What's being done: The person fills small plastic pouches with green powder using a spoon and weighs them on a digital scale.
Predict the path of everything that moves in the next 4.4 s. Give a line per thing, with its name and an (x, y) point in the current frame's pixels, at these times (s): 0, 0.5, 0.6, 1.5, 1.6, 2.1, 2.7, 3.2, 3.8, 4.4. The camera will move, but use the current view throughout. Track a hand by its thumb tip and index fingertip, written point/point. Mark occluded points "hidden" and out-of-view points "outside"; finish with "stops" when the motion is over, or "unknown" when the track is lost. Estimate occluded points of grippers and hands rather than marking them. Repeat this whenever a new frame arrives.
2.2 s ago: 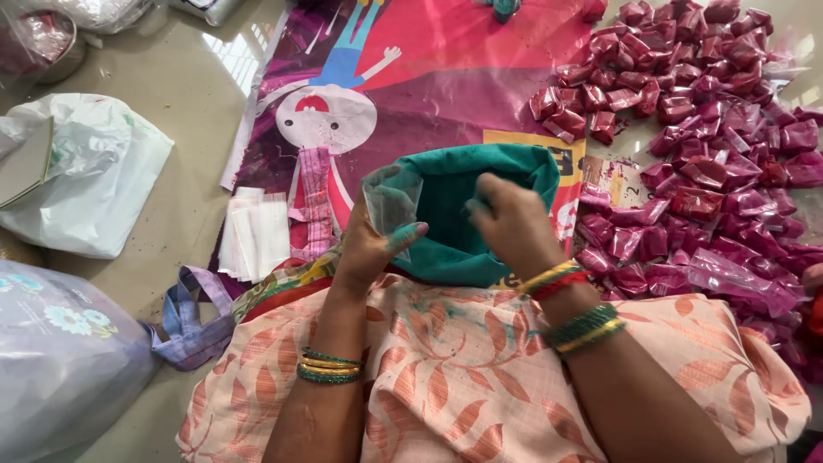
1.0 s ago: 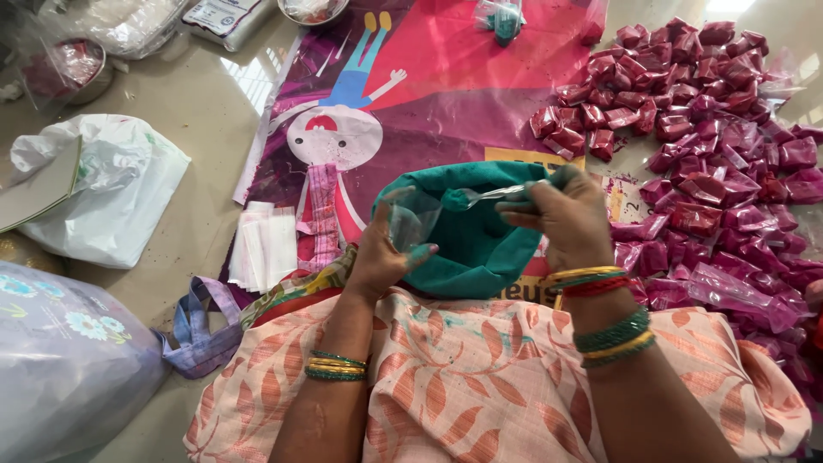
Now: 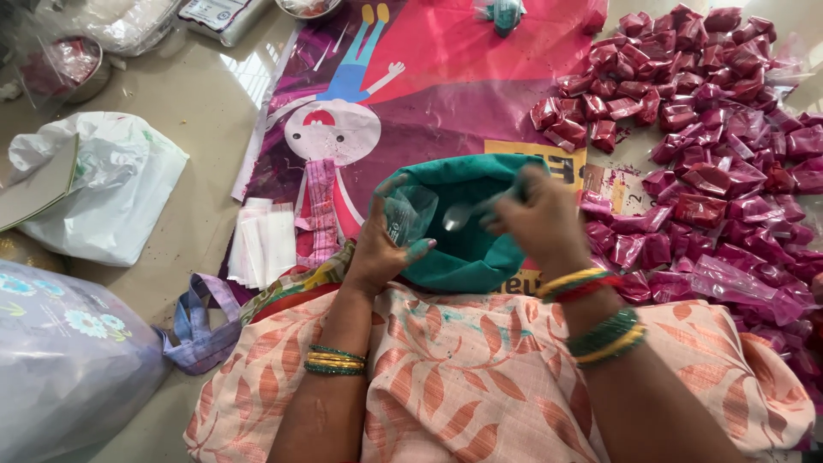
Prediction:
metal spoon: (478, 208) (459, 226) (464, 210) (435, 220) (456, 201) (467, 219) (465, 205) (487, 176) (477, 205) (457, 223)
right hand: (499, 198)/(510, 202) (464, 210)/(470, 211) (475, 199)/(483, 201) (447, 228)/(459, 223) (462, 218)/(471, 213) (458, 227)/(465, 225) (484, 195)/(489, 197) (528, 168)/(534, 168) (499, 190)/(508, 197) (459, 212)/(465, 212)

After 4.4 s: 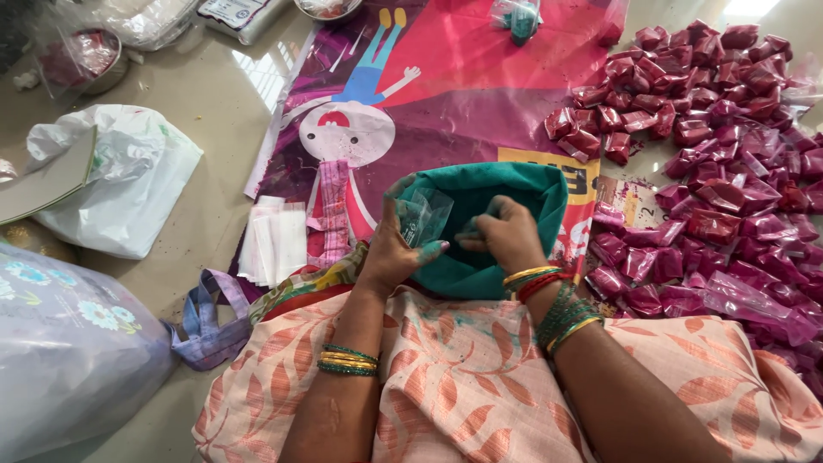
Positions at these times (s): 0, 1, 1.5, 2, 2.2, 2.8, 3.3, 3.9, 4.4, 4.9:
metal spoon: (473, 228) (478, 196) (493, 219) (471, 228) (479, 210) (502, 183) (464, 207) (469, 236) (491, 202) (480, 195)
right hand: (476, 217)/(482, 217) (500, 196)/(508, 200) (512, 200)/(522, 205) (476, 217)/(481, 216) (494, 203)/(502, 204) (543, 179)/(545, 174) (483, 223)/(485, 218) (464, 234)/(465, 229) (520, 199)/(527, 200) (516, 193)/(515, 197)

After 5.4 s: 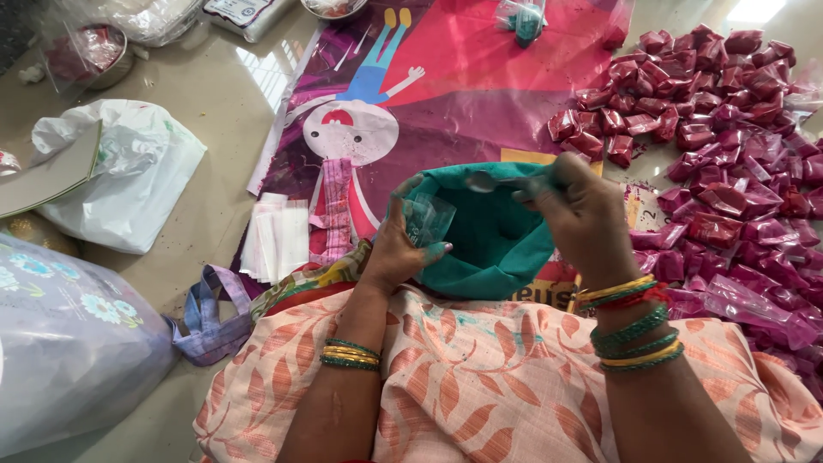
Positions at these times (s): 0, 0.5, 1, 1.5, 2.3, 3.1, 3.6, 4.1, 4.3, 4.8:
metal spoon: (507, 183) hidden hidden hidden hidden (481, 230) (473, 218) (508, 190) (499, 195) (446, 212)
small clear plastic pouch: (428, 220) (429, 220) (439, 214) (459, 221) (435, 210) (412, 217) (390, 220) (413, 213) (417, 215) (408, 219)
left hand: (451, 250)/(421, 176) (451, 249)/(421, 177) (375, 202)/(412, 186) (420, 217)/(454, 219) (408, 203)/(436, 212) (378, 201)/(410, 205) (342, 203)/(376, 206) (368, 200)/(386, 208) (364, 199)/(391, 208) (364, 194)/(406, 205)
right hand: (526, 188)/(532, 192) (493, 205)/(519, 184) (462, 221)/(461, 206) (493, 234)/(473, 225) (516, 206)/(534, 196) (475, 225)/(494, 221) (497, 204)/(498, 208) (556, 178)/(550, 175) (544, 181)/(539, 179) (466, 237)/(459, 242)

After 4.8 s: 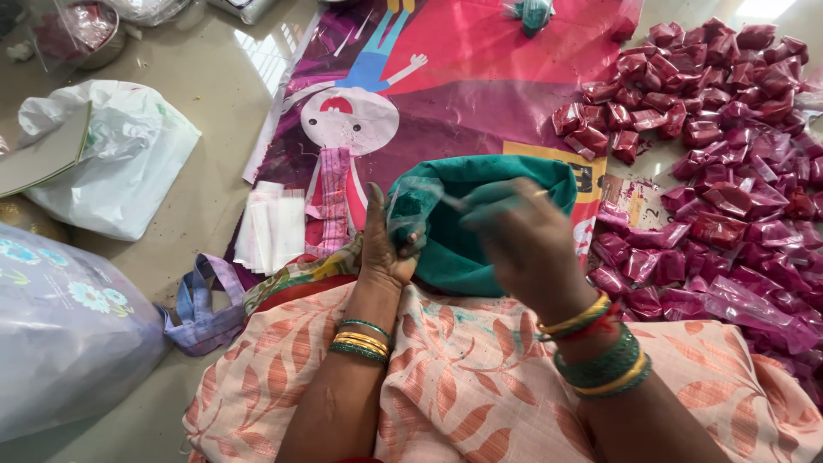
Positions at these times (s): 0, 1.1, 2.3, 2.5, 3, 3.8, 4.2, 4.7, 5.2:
metal spoon: (455, 203) (491, 201) (463, 198) (455, 197) hidden hidden hidden hidden hidden
small clear plastic pouch: (411, 210) (408, 202) (426, 202) (414, 200) (411, 189) (484, 204) (487, 203) (487, 207) (470, 217)
left hand: (368, 183)/(410, 195) (362, 186)/(400, 194) (376, 190)/(409, 194) (363, 190)/(410, 190) (361, 192)/(406, 185) (437, 208)/(458, 207) (439, 212)/(444, 208) (430, 210)/(461, 198) (465, 240)/(467, 210)
right hand: (475, 229)/(467, 234) (522, 192)/(532, 194) (461, 233)/(470, 237) (482, 225)/(482, 231) (513, 214)/(517, 198) (515, 218)/(510, 203) (516, 221)/(517, 197) (520, 212)/(519, 195) (490, 220)/(487, 208)

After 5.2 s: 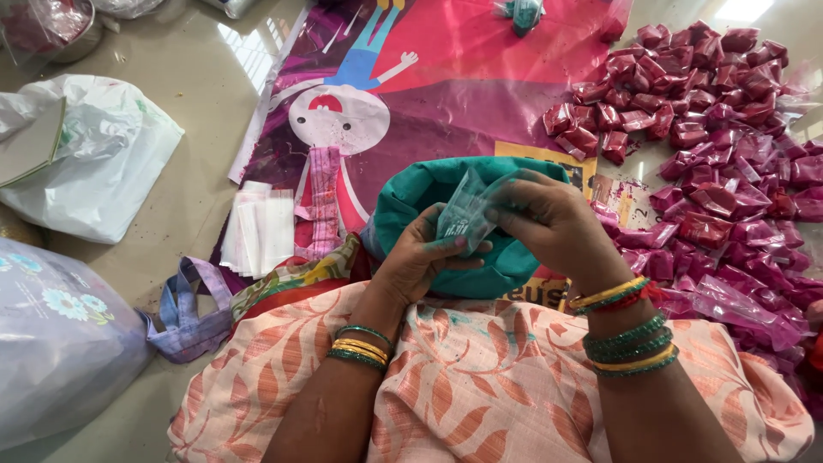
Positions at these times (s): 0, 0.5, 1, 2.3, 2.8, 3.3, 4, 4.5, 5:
small clear plastic pouch: (468, 215) (490, 199) (575, 66) hidden hidden hidden hidden hidden hidden
small clear plastic pouch: hidden hidden hidden hidden hidden (454, 232) (479, 220) (455, 220) (453, 247)
left hand: (463, 239)/(464, 208) (446, 230)/(455, 191) (447, 231)/(477, 216) (299, 200)/(280, 186) (264, 225)/(254, 233) (445, 233)/(438, 231) (416, 196)/(417, 200) (440, 210)/(452, 208) (435, 214)/(432, 221)
right hand: (489, 218)/(486, 206) (513, 193)/(512, 185) (589, 50)/(590, 49) (529, 197)/(522, 184) (512, 208)/(500, 194) (468, 216)/(462, 182) (481, 193)/(514, 192) (464, 220)/(466, 205) (476, 239)/(471, 225)

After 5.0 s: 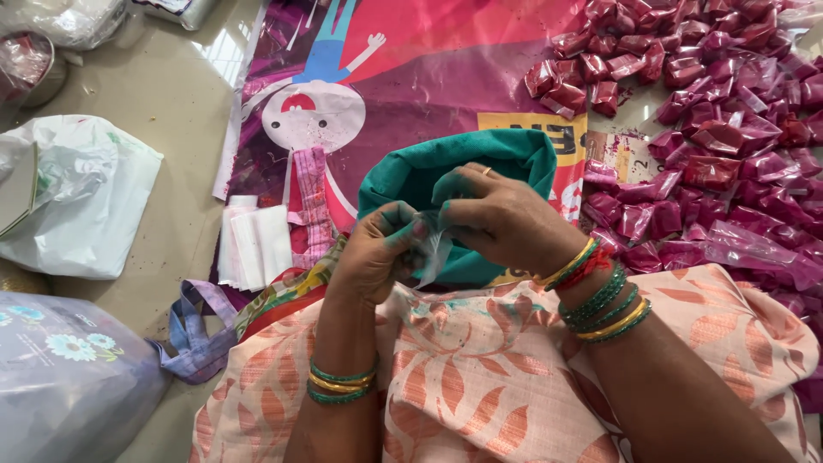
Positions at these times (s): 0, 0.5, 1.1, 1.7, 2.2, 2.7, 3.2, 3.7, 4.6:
metal spoon: hidden hidden hidden hidden hidden (451, 209) (449, 216) (459, 189) (445, 198)
small clear plastic pouch: (433, 248) (435, 248) (444, 257) (399, 219) (377, 209) (380, 208) (364, 210) (381, 204) (412, 206)
left hand: (412, 218)/(412, 224) (420, 249)/(417, 237) (464, 289)/(459, 204) (431, 256)/(397, 177) (417, 237)/(364, 174) (416, 234)/(362, 170) (407, 228)/(345, 170) (416, 222)/(363, 170) (433, 238)/(396, 171)
right hand: (454, 237)/(446, 224) (458, 300)/(457, 267) (466, 295)/(444, 292) (505, 158)/(518, 163) (493, 191)/(505, 182) (444, 213)/(459, 205) (445, 207)/(453, 212) (484, 178)/(487, 183) (471, 187)/(471, 185)

